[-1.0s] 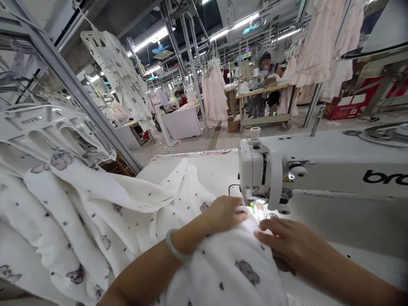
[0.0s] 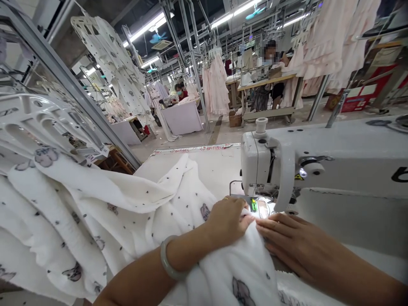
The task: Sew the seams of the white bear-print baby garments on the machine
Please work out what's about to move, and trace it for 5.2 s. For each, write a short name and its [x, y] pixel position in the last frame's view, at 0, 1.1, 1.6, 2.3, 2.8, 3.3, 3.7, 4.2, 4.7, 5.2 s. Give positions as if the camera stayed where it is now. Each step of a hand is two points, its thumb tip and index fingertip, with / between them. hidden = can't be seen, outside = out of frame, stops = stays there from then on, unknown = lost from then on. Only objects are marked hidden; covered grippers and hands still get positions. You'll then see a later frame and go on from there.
white bear-print baby garment: [207, 234] [210, 235] [210, 237] [201, 238] [200, 239] [202, 240] [202, 238] [199, 244] [198, 241] [197, 233]
left hand: [251, 218]/[247, 211] [245, 206]/[244, 209] [247, 204]/[246, 202] [260, 203]/[255, 202] [259, 206]/[250, 206] [253, 203]/[257, 205] [262, 207]/[264, 208] [246, 276]/[248, 266] [261, 271]/[264, 268] [262, 261]/[267, 257]
right hand: [268, 243]/[251, 228] [268, 237]/[251, 219] [268, 239]/[252, 216] [271, 241]/[256, 222] [272, 243]/[259, 226] [271, 242]/[257, 223] [272, 242]/[258, 225] [274, 236]/[272, 236] [280, 247]/[278, 250] [272, 251]/[263, 246]

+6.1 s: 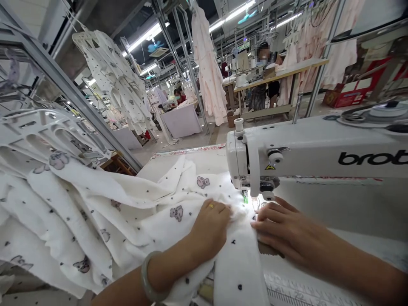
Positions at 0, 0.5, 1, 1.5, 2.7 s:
left hand: [224, 216]/[234, 215] [241, 214]/[242, 210] [237, 213]/[239, 219] [244, 228]/[251, 225] [243, 233]/[253, 226]
right hand: [261, 237]/[257, 239] [249, 229]/[249, 228] [262, 236]/[262, 243] [261, 237]/[263, 245] [264, 228]/[255, 225]

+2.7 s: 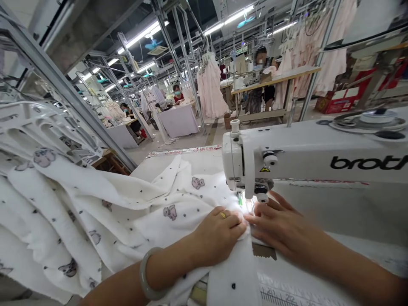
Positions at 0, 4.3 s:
white bear-print baby garment: [191, 215] [184, 244]
left hand: [236, 234]/[246, 228] outside
right hand: [257, 229]/[248, 226] outside

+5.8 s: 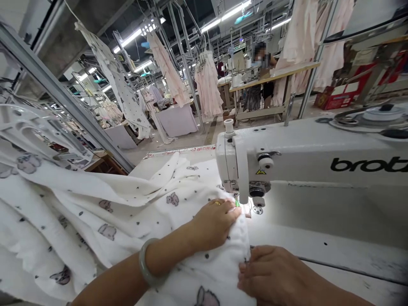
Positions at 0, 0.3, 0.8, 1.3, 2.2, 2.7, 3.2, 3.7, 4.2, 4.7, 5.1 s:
white bear-print baby garment: [188, 217] [188, 218] [189, 216] [189, 216] [189, 210] [180, 216] [177, 207] [184, 207] [183, 207] [183, 200] [184, 199]
left hand: [229, 224]/[242, 213] [227, 223]/[241, 213] [237, 232]/[237, 233] [241, 229]/[243, 224] [230, 202]/[229, 207] [227, 235]/[229, 237] [232, 217]/[228, 229] [233, 235]/[235, 227] [234, 236]/[240, 232] [230, 220]/[236, 219] [230, 215]/[235, 213]
right hand: [246, 286]/outside [244, 270]/[243, 289] [252, 272]/[231, 269] [248, 262]/[240, 273] [242, 227]/[234, 235] [247, 225]/[241, 226] [245, 236]/[242, 241] [250, 245]/[251, 254] [250, 236]/[246, 238] [248, 224]/[239, 219] [250, 222]/[241, 217]

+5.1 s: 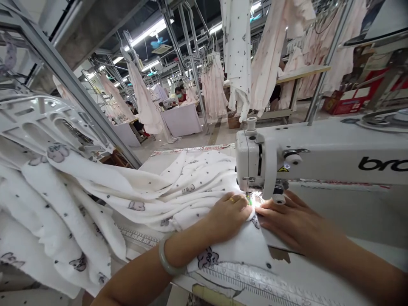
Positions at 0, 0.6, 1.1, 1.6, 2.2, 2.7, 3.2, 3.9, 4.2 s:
white bear-print baby garment: [196, 196] [196, 193] [196, 193] [195, 190] [195, 189] [196, 187] [195, 189] stops
left hand: [244, 213]/[249, 211] [243, 213]/[250, 211] [250, 228]/[250, 232] [244, 222]/[250, 219] [249, 219]/[248, 220] [242, 215]/[247, 217] [244, 220]/[246, 222] [253, 224]/[247, 227] [252, 225]/[248, 227]
right hand: [266, 221]/[256, 215] [268, 232]/[254, 227] [273, 279]/[269, 285] [267, 277]/[247, 250] [267, 268]/[248, 252] [267, 268]/[245, 241] [272, 228]/[256, 224] [268, 236]/[266, 243] [269, 237]/[272, 246]

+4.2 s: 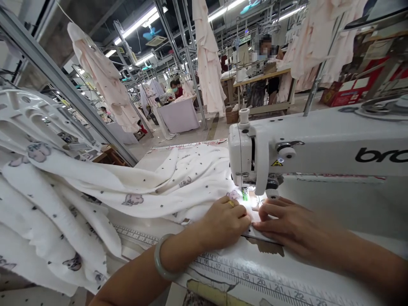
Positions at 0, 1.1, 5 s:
left hand: [246, 219]/[243, 222] [234, 212]/[242, 205] [62, 161]/[71, 165]
right hand: [263, 231]/[266, 240] [256, 225]/[246, 205] unknown

